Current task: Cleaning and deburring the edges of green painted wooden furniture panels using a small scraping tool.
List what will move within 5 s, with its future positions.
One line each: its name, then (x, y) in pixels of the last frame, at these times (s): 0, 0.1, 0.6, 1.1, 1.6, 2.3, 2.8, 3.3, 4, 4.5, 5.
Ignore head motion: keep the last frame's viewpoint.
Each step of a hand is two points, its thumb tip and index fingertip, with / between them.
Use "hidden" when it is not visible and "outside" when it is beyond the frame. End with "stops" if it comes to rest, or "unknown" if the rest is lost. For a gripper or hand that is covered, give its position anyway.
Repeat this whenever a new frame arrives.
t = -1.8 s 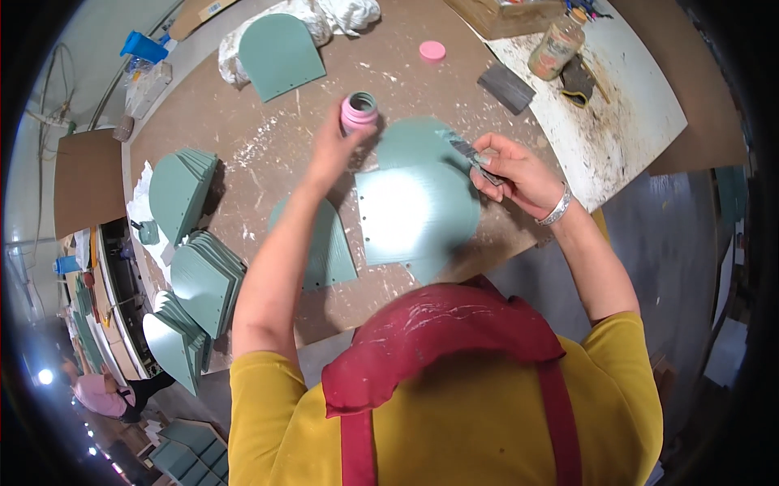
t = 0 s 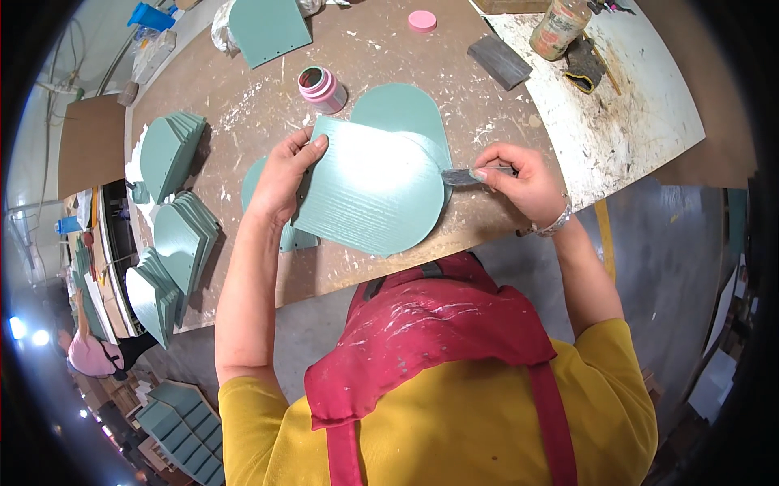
metal scraper blade: (466, 176) (467, 166) (460, 137) (452, 140) (423, 162) (412, 170) (429, 147) (431, 149) (437, 135) (438, 123) (436, 110)
green arched wooden panel: (370, 187) (366, 184) (348, 179) (295, 145) (295, 148) (300, 156) (301, 166) (310, 171) (323, 183) (329, 185) (335, 193)
left hand: (325, 137)/(335, 135) (324, 134)/(333, 132) (300, 139)/(302, 129) (223, 157)/(230, 141) (225, 171)/(233, 153) (226, 183)/(231, 165) (229, 190)/(235, 170) (237, 187)/(243, 166) (251, 188)/(256, 170) (256, 186)/(260, 166) (264, 182)/(271, 166)
right hand: (482, 174)/(480, 170) (478, 167)/(476, 164) (471, 142)/(467, 138) (462, 150)/(461, 147) (437, 171)/(433, 171) (428, 173)/(426, 178) (442, 156)/(439, 161) (446, 153)/(444, 159) (453, 141)/(452, 147) (453, 131)/(454, 138) (449, 112)/(453, 118)

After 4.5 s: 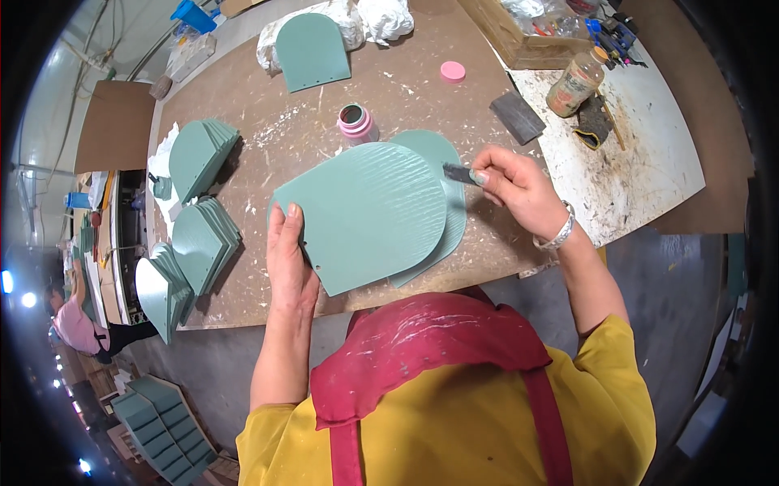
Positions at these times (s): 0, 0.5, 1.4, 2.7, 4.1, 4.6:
metal scraper blade: (463, 174) (462, 163) (451, 172) (412, 194) (405, 218) (413, 209)
green arched wooden panel: (364, 216) (371, 224) (339, 191) (330, 184) (320, 191) (318, 192)
left hand: (295, 206)/(298, 188) (303, 204)/(309, 190) (270, 198)/(272, 188) (262, 209)/(266, 190) (320, 228)/(326, 208) (318, 226)/(331, 208)
right hand: (474, 183)/(474, 188) (473, 166)/(475, 170) (464, 179)/(464, 181) (423, 192)/(414, 188) (411, 217)/(410, 223) (417, 210)/(415, 215)

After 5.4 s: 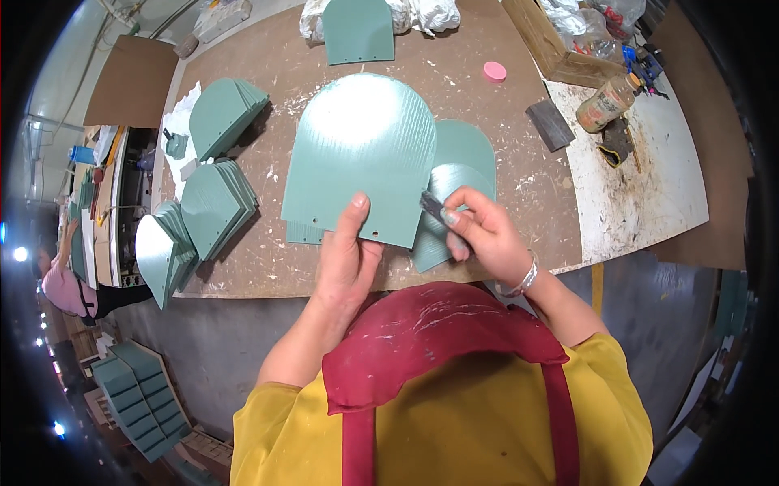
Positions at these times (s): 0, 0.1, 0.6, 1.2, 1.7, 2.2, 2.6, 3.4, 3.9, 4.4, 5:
metal scraper blade: (438, 210) (452, 197) (414, 132) (410, 29) (410, 52) (398, 61) (399, 57) (458, 57) (421, 40) (431, 27) (405, 26)
green arched wooden panel: (362, 160) (354, 164) (358, 92) (368, 31) (372, 56) (365, 52) (362, 46) (348, 54) (345, 75) (352, 80) (355, 93)
left hand: (357, 195)/(366, 179) (354, 196)/(361, 179) (369, 125)/(367, 114) (346, 49)/(347, 42) (350, 72)/(347, 67) (344, 68)/(334, 68) (339, 63)/(322, 59) (298, 40)/(309, 45) (296, 42)/(293, 61) (297, 48)/(298, 67) (313, 50)/(306, 67)
right hand: (452, 212)/(450, 217) (459, 203)/(458, 209) (429, 132)/(424, 133) (416, 34)/(414, 36) (411, 55)/(409, 55) (403, 62)/(401, 61) (404, 56)/(402, 58) (464, 56)/(462, 60) (430, 40)/(437, 40) (438, 31)/(445, 32) (417, 21)/(429, 24)

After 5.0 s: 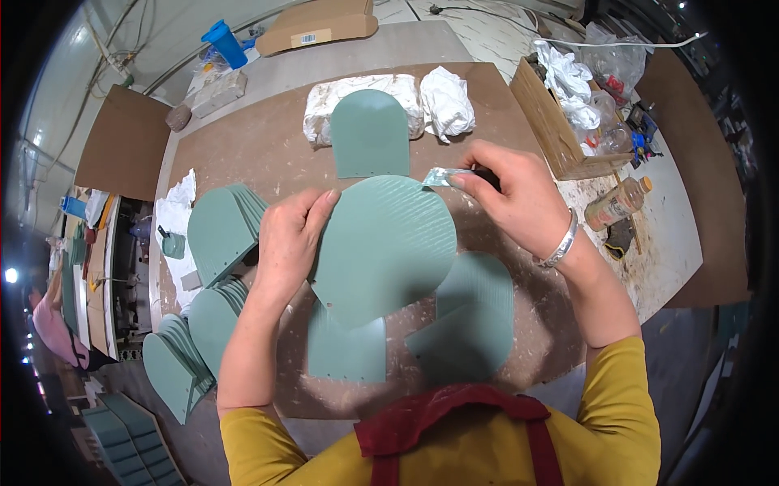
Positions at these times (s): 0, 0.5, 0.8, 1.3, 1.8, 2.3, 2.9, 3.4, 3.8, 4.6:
metal scraper blade: (446, 177) (437, 192) (440, 202) (470, 232) (458, 238) (449, 233) (443, 230) (481, 209) (505, 223) (498, 237)
green arched wooden panel: (383, 249) (388, 261) (392, 269) (375, 261) (375, 267) (363, 282) (355, 281) (311, 220) (361, 161) (366, 146)
left hand: (334, 195)/(324, 208) (346, 201)/(330, 208) (345, 202)/(328, 215) (322, 192)/(304, 216) (319, 196)/(298, 218) (307, 202)/(288, 226) (303, 204)/(286, 232) (292, 195)/(312, 206) (319, 166)/(330, 171) (334, 154)/(332, 156)
right hand: (461, 177)/(471, 174) (452, 185)/(465, 184) (459, 197)/(474, 197) (483, 235)/(490, 232) (470, 234)/(478, 229) (461, 232)/(466, 228) (461, 224)/(464, 221) (486, 215)/(489, 220) (508, 225)/(508, 228) (499, 239)/(499, 243)

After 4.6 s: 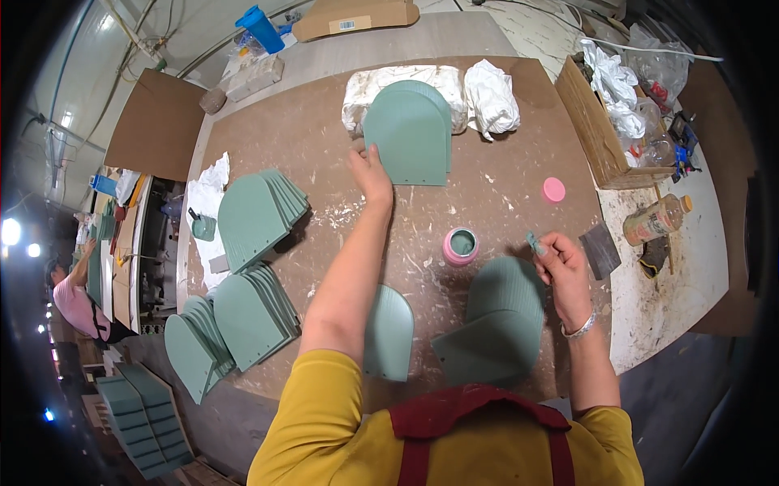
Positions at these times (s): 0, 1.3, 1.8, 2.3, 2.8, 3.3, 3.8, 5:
metal scraper blade: (537, 247) (555, 333) (553, 347) (565, 322) (540, 304) (536, 297) (544, 259) (489, 270)
left hand: (373, 145)/(371, 147) (369, 349)/(333, 313) (449, 347)/(442, 324) (457, 335)/(454, 320) (449, 311)/(446, 297) (446, 315)/(437, 280) (450, 311)/(440, 277) (468, 276)/(471, 243)
right hand: (538, 248)/(537, 253) (558, 332)/(553, 330) (558, 344)/(553, 344) (570, 322)/(565, 318) (544, 311)/(540, 307) (544, 308)/(539, 299) (555, 271)/(550, 263) (520, 283)/(514, 276)

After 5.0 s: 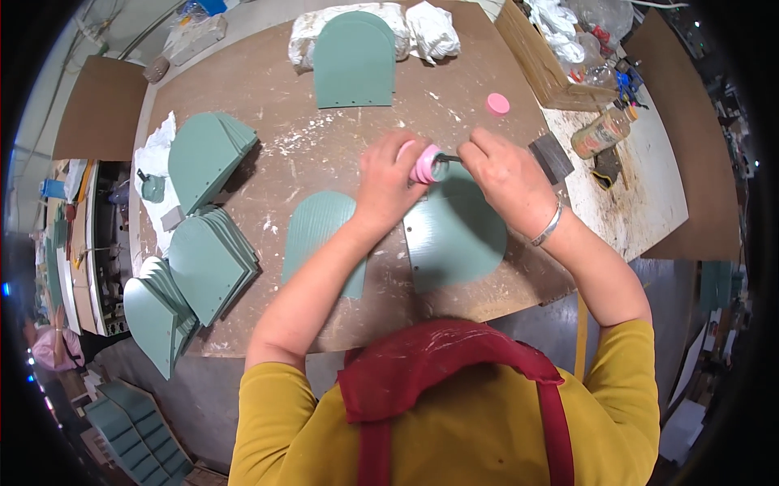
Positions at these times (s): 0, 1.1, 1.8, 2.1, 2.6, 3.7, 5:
small pink jar: (421, 162) (431, 176) (429, 179) (436, 182) (418, 171) (427, 182) (400, 149)
metal scraper blade: (448, 158) (456, 178) (450, 175) (457, 173) (467, 171) (453, 184) (499, 190)
left hand: (426, 180)/(425, 141) (432, 195)/(434, 156) (432, 200)/(432, 158) (439, 202)/(442, 162) (431, 197)/(422, 153) (432, 204)/(434, 162) (415, 166)/(393, 130)
right hand: (480, 167)/(474, 160) (459, 177)/(454, 177) (465, 180)/(463, 178) (458, 189)/(454, 185) (495, 176)/(486, 175) (478, 189)/(478, 188) (513, 207)/(500, 192)

